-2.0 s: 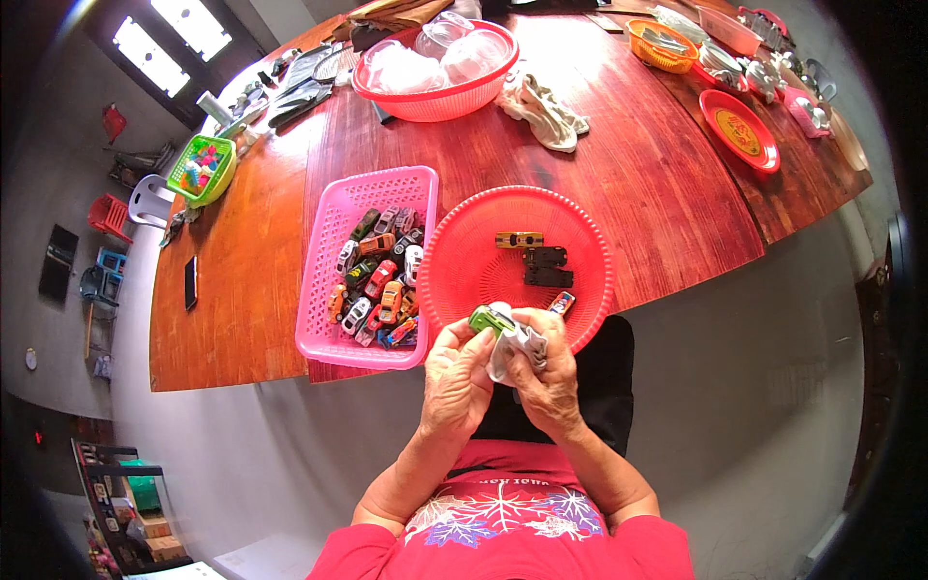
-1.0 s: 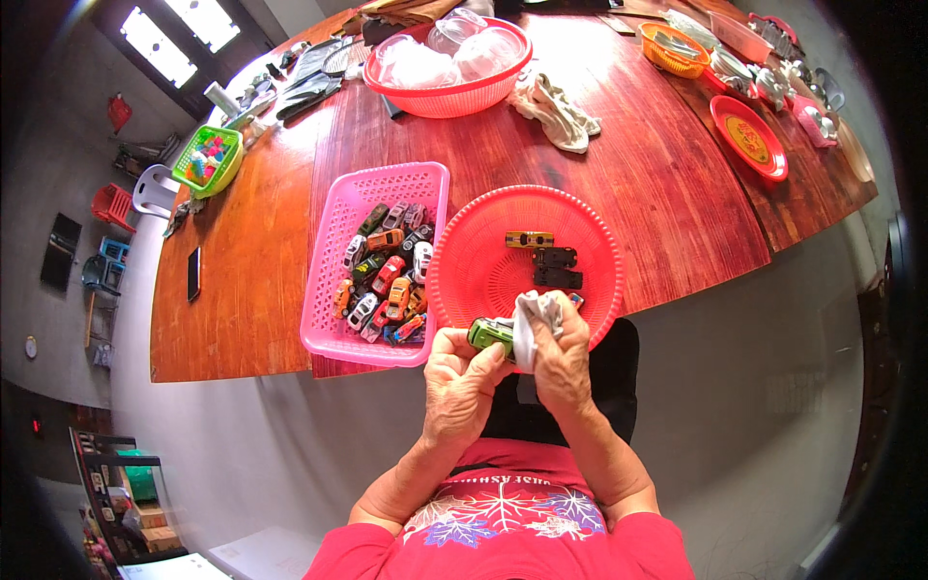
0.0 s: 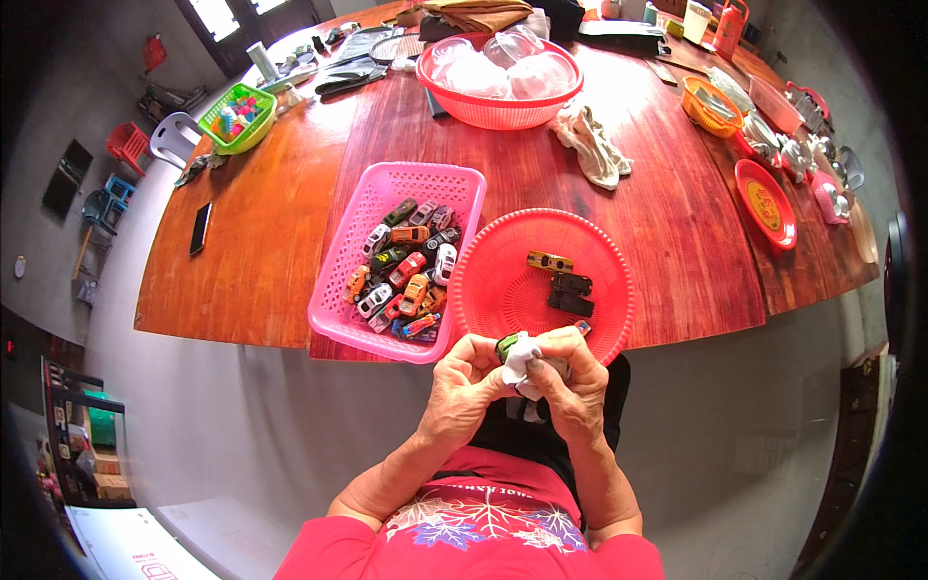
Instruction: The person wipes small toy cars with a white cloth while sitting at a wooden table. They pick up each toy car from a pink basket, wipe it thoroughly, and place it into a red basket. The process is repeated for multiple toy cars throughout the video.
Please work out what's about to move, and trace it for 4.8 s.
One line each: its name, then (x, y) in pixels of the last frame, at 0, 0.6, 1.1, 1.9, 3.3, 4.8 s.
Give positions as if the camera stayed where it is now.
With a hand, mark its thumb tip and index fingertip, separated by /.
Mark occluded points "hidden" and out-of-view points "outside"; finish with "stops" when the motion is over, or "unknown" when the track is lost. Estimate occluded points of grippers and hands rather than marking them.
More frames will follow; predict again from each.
white cloth: (523, 364) (535, 343) (558, 379) (627, 391) (554, 336) (514, 342)
green toy car: (509, 347) (521, 361) (418, 263) hidden (407, 248) (407, 248)
white toy car with green and red markings and black underside: (571, 304) (571, 304) (571, 304) (571, 304) (529, 342) (521, 321)
left hand: (511, 367)/(504, 348) (529, 377)/(521, 353) (424, 277)/(417, 256) (464, 244)/(461, 229) (540, 358)/(545, 338) (507, 319)/(541, 306)
right hand: (531, 366)/(534, 347) (542, 341)/(529, 333) (566, 375)/(561, 356) (646, 384)/(640, 368) (551, 335)/(560, 319) (528, 338)/(526, 325)

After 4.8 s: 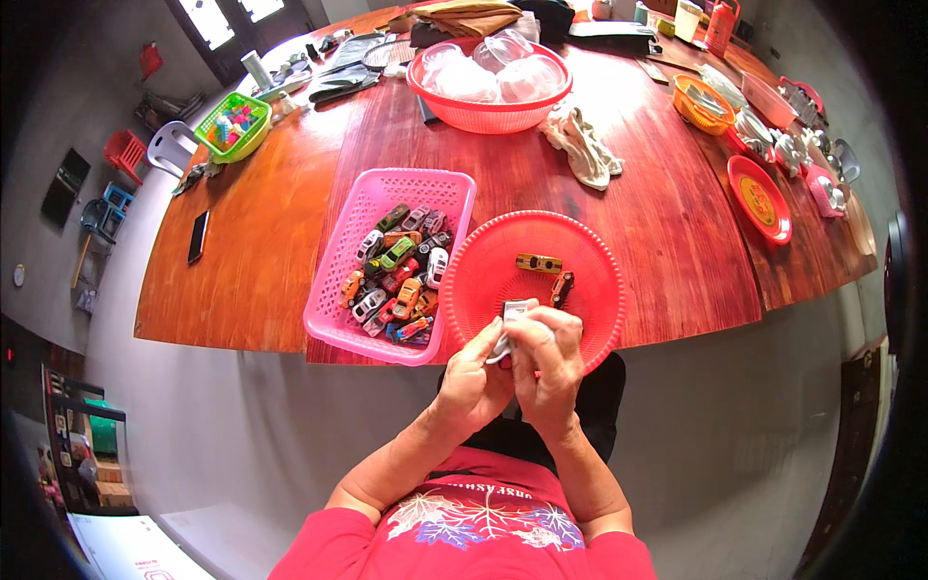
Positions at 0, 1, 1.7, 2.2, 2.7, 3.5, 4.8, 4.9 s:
white cloth: (505, 342) (537, 340) (525, 349) (526, 366) (520, 354) (539, 337) (516, 349) (521, 343)
white toy car with green and red markings and black underside: (513, 322) (507, 339) (504, 347) hidden hidden (504, 349) (496, 327) (494, 329)
left hand: (498, 320)/(532, 307) (485, 326)/(511, 317) (508, 356)/(513, 343) (511, 374)/(511, 355) (516, 374)/(507, 348) (511, 360)/(505, 346) (485, 336)/(491, 320) (492, 337)/(494, 318)
right hand: (519, 338)/(516, 326) (533, 357)/(545, 335) (519, 360)/(524, 339) (538, 359)/(527, 342) (507, 365)/(516, 349) (560, 322)/(549, 304) (512, 361)/(525, 330) (522, 351)/(530, 330)

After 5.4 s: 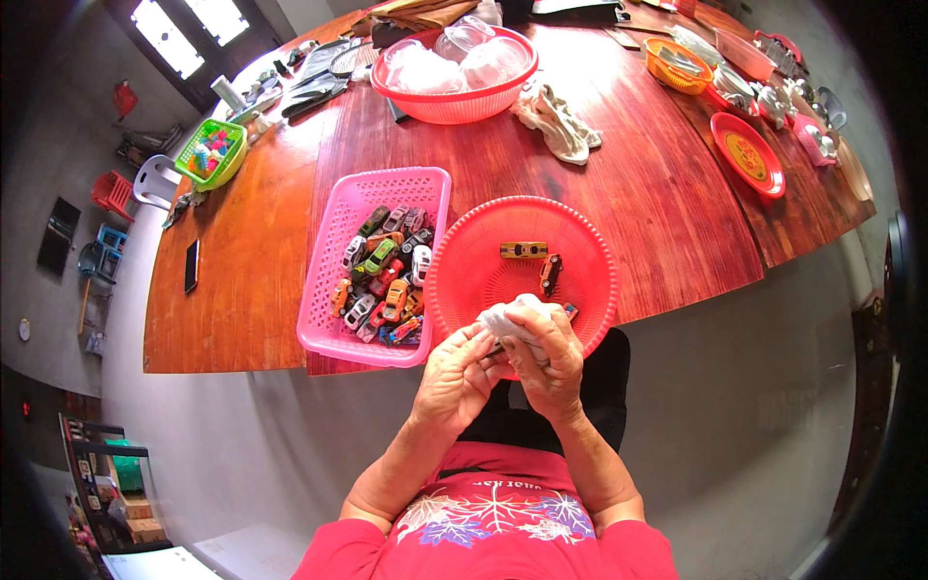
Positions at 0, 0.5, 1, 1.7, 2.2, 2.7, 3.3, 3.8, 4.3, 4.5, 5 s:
white cloth: (515, 322) (519, 318) (517, 317) (505, 325) (515, 337) (486, 347) (481, 328) (465, 400) (495, 324) (479, 363) (487, 318)
white toy car with green and red markings and black underside: (494, 349) (492, 348) (489, 346) (483, 339) (478, 335) (475, 355) (483, 370) (490, 344) (488, 352) (472, 327) (490, 367)
left hand: (485, 335)/(494, 321) (483, 345)/(500, 325) (491, 350)/(487, 335) (505, 368)/(489, 345) (473, 340)/(478, 318) (460, 340)/(484, 318) (471, 346)/(487, 325) (468, 343)/(495, 320) (473, 337)/(489, 314) (455, 329)/(474, 310) (478, 345)/(493, 318)
right hand: (510, 337)/(514, 310) (508, 341)/(501, 324) (532, 322)/(525, 304) (496, 350)/(487, 322) (519, 350)/(522, 328) (490, 360)/(484, 335) (492, 360)/(492, 310) (483, 415)/(477, 397) (504, 334)/(497, 309) (488, 387)/(478, 351) (509, 337)/(503, 315)

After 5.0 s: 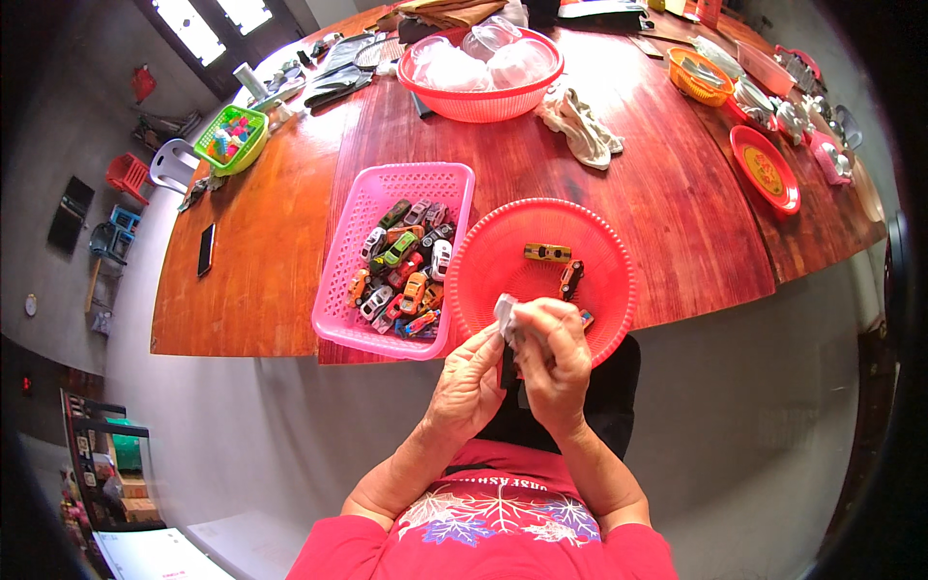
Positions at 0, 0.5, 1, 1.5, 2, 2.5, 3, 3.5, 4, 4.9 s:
white cloth: (506, 315) (501, 359) (493, 383) (514, 383) (527, 380) (564, 389) (591, 373) (540, 295) (547, 301) (528, 331)
white toy car with green and red markings and black underside: (508, 362) (485, 333) (452, 316) (368, 250) stops
black and orange toy car: (571, 280) (571, 280) (571, 280) (571, 280) (571, 280) (571, 280) (560, 278) (529, 322) (533, 341) (530, 314)
left hand: (495, 341)/(511, 315) (475, 324)/(485, 303) (451, 312)/(451, 288) (372, 256)/(359, 256) (376, 247)/(365, 242) (518, 272)/(509, 258) (562, 277)/(561, 271) (514, 294)/(544, 285) (517, 313)/(547, 300) (498, 308)/(528, 292)
right hand: (526, 334)/(522, 312) (503, 390)/(498, 363) (507, 390)/(491, 374) (526, 387)/(516, 370) (537, 392)/(534, 372) (569, 400)/(572, 379) (598, 387)/(602, 368) (549, 324)/(550, 299) (559, 315)/(556, 299) (525, 356)/(519, 331)

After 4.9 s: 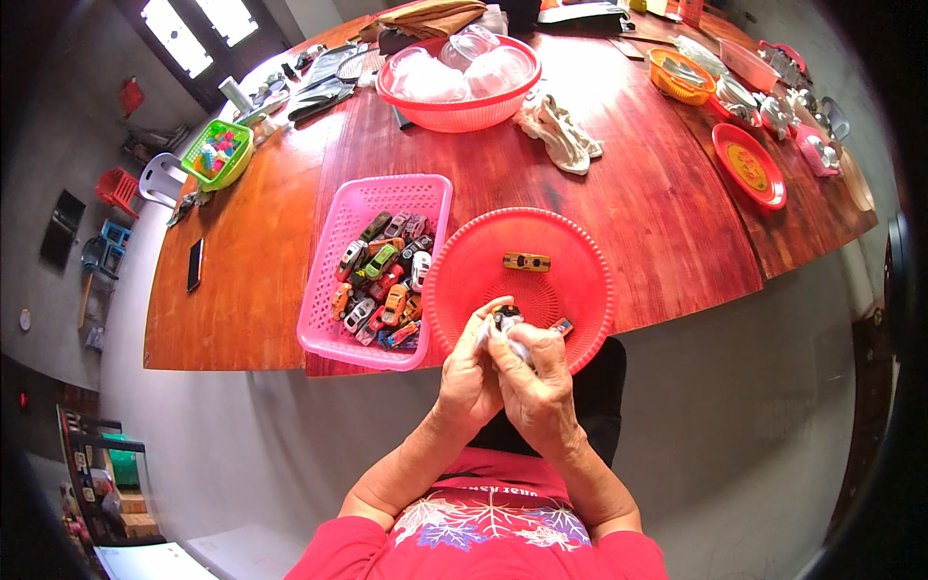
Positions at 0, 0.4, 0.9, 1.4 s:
white cloth: (505, 339) (529, 322) (491, 389) (508, 362)
right hand: (503, 364)/(496, 339) (541, 337)/(542, 311) (510, 411)/(501, 388) (504, 377)/(495, 355)

